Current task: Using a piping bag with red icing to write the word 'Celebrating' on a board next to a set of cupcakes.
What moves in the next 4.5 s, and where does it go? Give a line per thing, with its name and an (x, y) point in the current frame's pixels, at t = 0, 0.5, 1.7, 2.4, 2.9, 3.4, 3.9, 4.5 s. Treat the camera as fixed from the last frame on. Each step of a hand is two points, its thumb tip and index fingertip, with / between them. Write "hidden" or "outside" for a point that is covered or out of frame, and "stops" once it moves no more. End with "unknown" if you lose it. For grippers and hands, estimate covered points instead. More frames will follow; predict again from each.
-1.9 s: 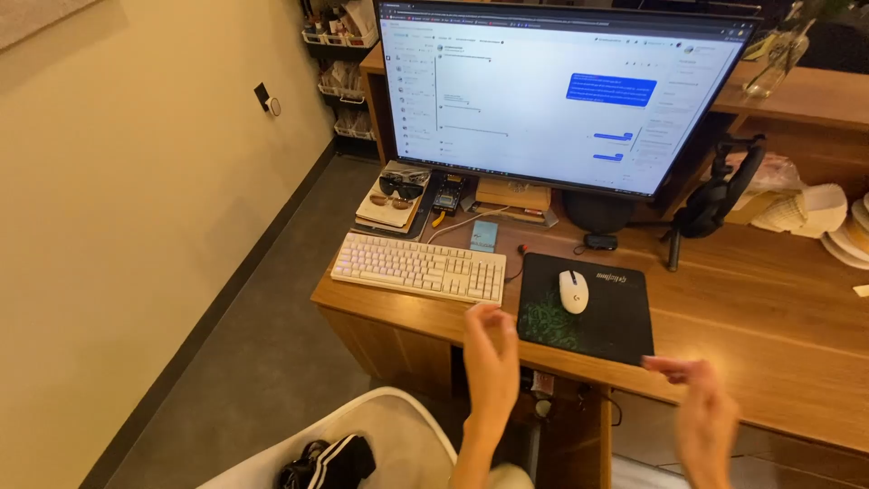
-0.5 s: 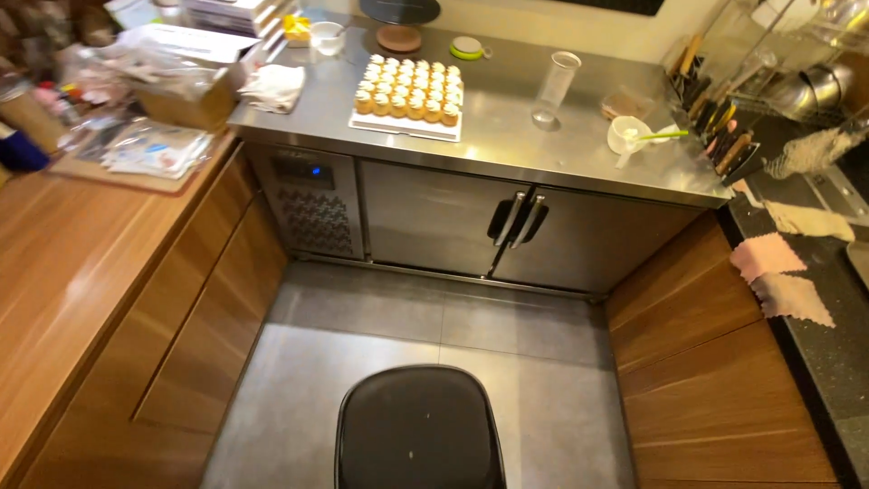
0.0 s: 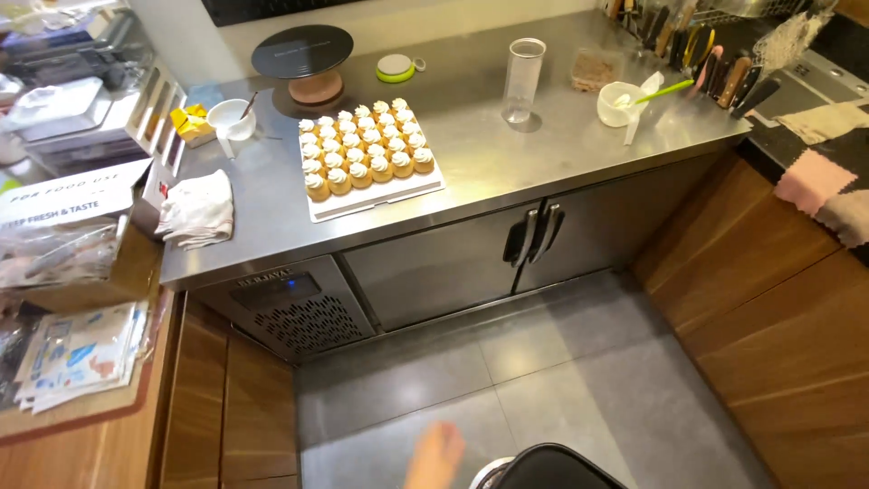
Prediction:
piping bag with red icing: hidden hidden hidden (583, 214) (597, 223) (613, 233) (606, 222) (544, 285)
white board of frosted cupcakes: (367, 159) (363, 152) (408, 123) hidden hidden hidden (402, 135) (402, 135)
stainless steel fridge door: (614, 221) (614, 221) (640, 223) (730, 265) (721, 260) (710, 254) (698, 248) (696, 287)
left hand: (462, 439)/(458, 438) (325, 227)/(291, 214) (431, 229)/(403, 228) (582, 251)/(579, 247) (601, 236)/(589, 222) (612, 244)/(605, 238) (609, 187)/(622, 194) (545, 186)/(542, 206)

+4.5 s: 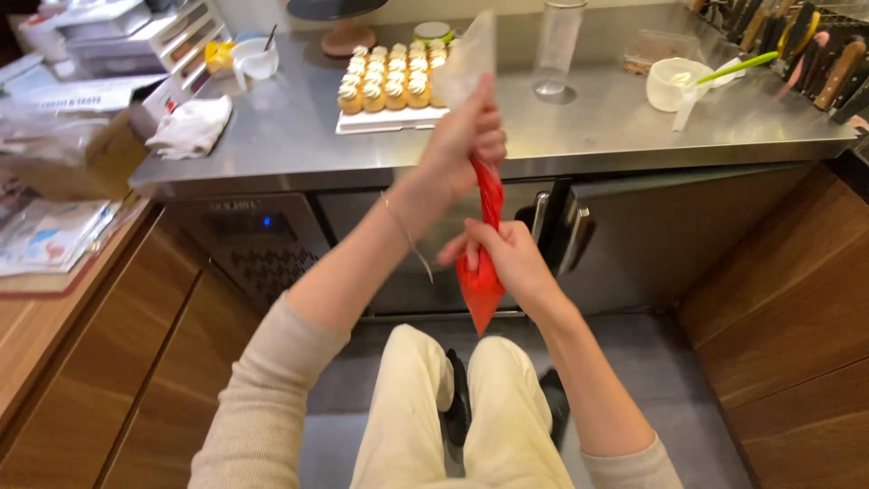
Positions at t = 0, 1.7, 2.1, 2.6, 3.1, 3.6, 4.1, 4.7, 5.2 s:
piping bag with red icing: (482, 224) (445, 95) (260, 63) (183, 165) outside hidden hidden hidden hidden
right hand: (466, 223)/(476, 272) (462, 71)/(454, 81) (258, 24)/(256, 37) (209, 149)/(209, 160) outside unknown

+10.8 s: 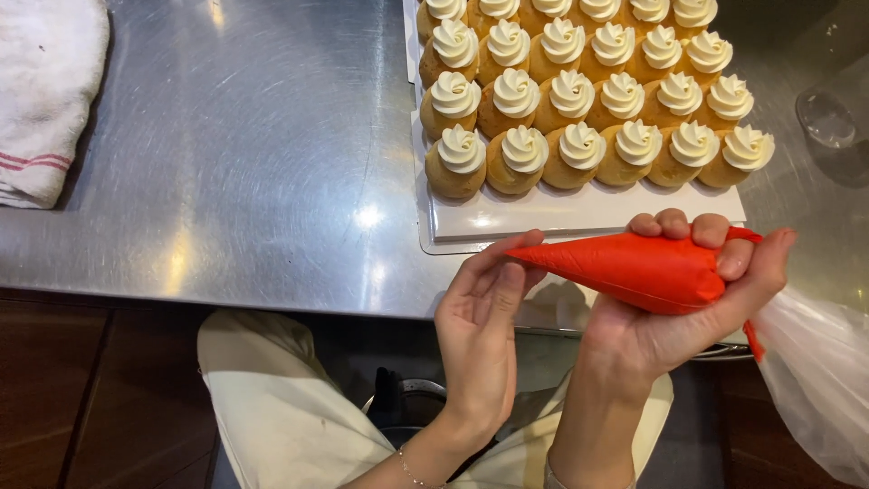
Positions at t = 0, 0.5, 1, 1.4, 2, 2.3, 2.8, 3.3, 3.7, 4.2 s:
piping bag with red icing: (663, 272) (666, 267) (750, 319) (710, 314) (719, 319) (743, 334) (786, 351) (656, 183) (576, 181) (548, 180)
white board of frosted cupcakes: (577, 102) (577, 102) (577, 102) (580, 85) (597, 88) (601, 94) (593, 101) (572, 98) stops
left hand: (517, 269)/(524, 241) (487, 255)/(511, 243) (456, 264)/(466, 264) (459, 267)/(448, 257) (548, 248)/(501, 240) (603, 417)/(548, 383) (625, 290)/(592, 252) (574, 311)/(556, 257) (541, 308)/(511, 224) (508, 280)/(492, 216)
right hand: (784, 237)/(718, 275) (810, 238)/(730, 268) outside/(820, 316) (776, 277)/(753, 292) (779, 279)/(763, 293) (806, 298)/(791, 311) (857, 320)/(840, 335) (749, 121)/(688, 154) (654, 139)/(602, 176) (620, 136)/(582, 179)

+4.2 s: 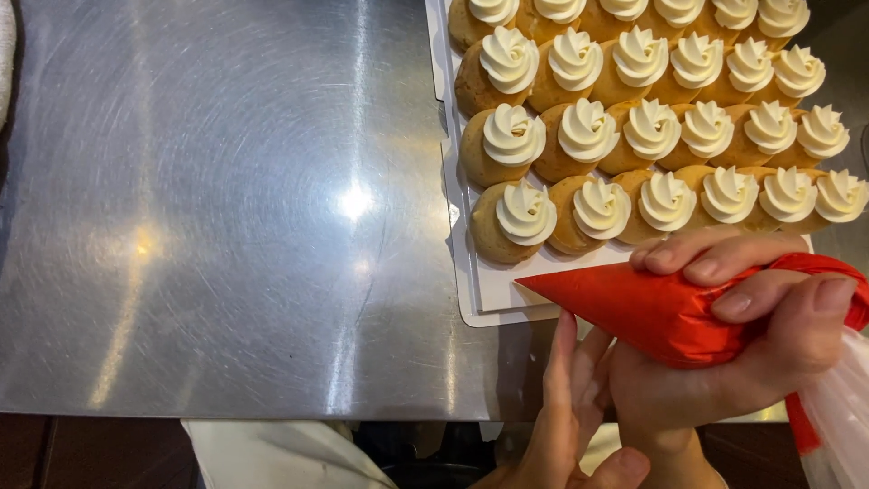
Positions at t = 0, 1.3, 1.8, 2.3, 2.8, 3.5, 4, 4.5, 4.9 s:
piping bag with red icing: (679, 310) (651, 309) (648, 309) (649, 309) (646, 308) stops
left hand: (632, 456)/(566, 311) (624, 448)/(555, 311) (621, 450)/(552, 314) (626, 451)/(553, 314) (622, 449)/(551, 312) (622, 452)/(548, 313) (623, 452)/(546, 317) stops
right hand: (832, 293)/(726, 311) (785, 301)/(711, 312) (785, 299)/(700, 314) (778, 295)/(701, 313) (776, 292)/(701, 311) (766, 297)/(697, 312) (767, 299)/(693, 313) (768, 302)/(694, 316) (770, 295)/(697, 316)

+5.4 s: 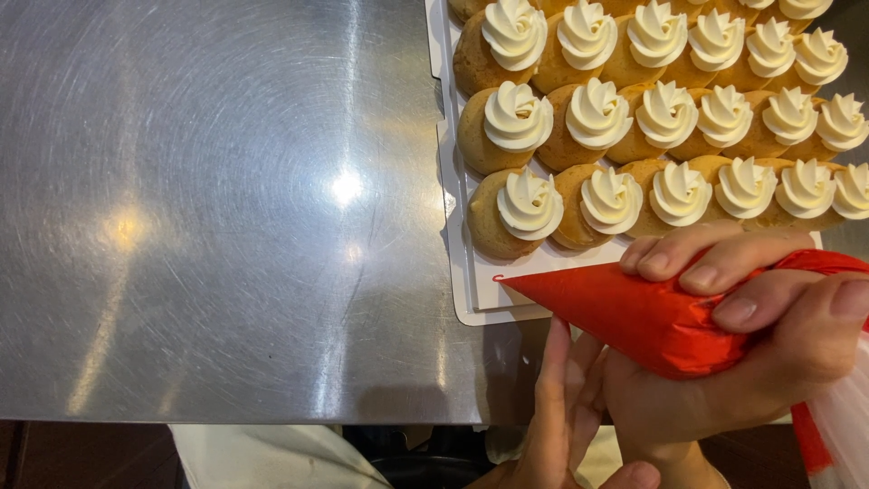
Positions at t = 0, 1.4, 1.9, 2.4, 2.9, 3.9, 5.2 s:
right hand: (842, 297)/(734, 323) (856, 296)/(748, 309) (851, 291)/(754, 307) (845, 292)/(752, 304) (845, 300)/(746, 306) (844, 302)/(744, 309) (846, 302)/(740, 320)

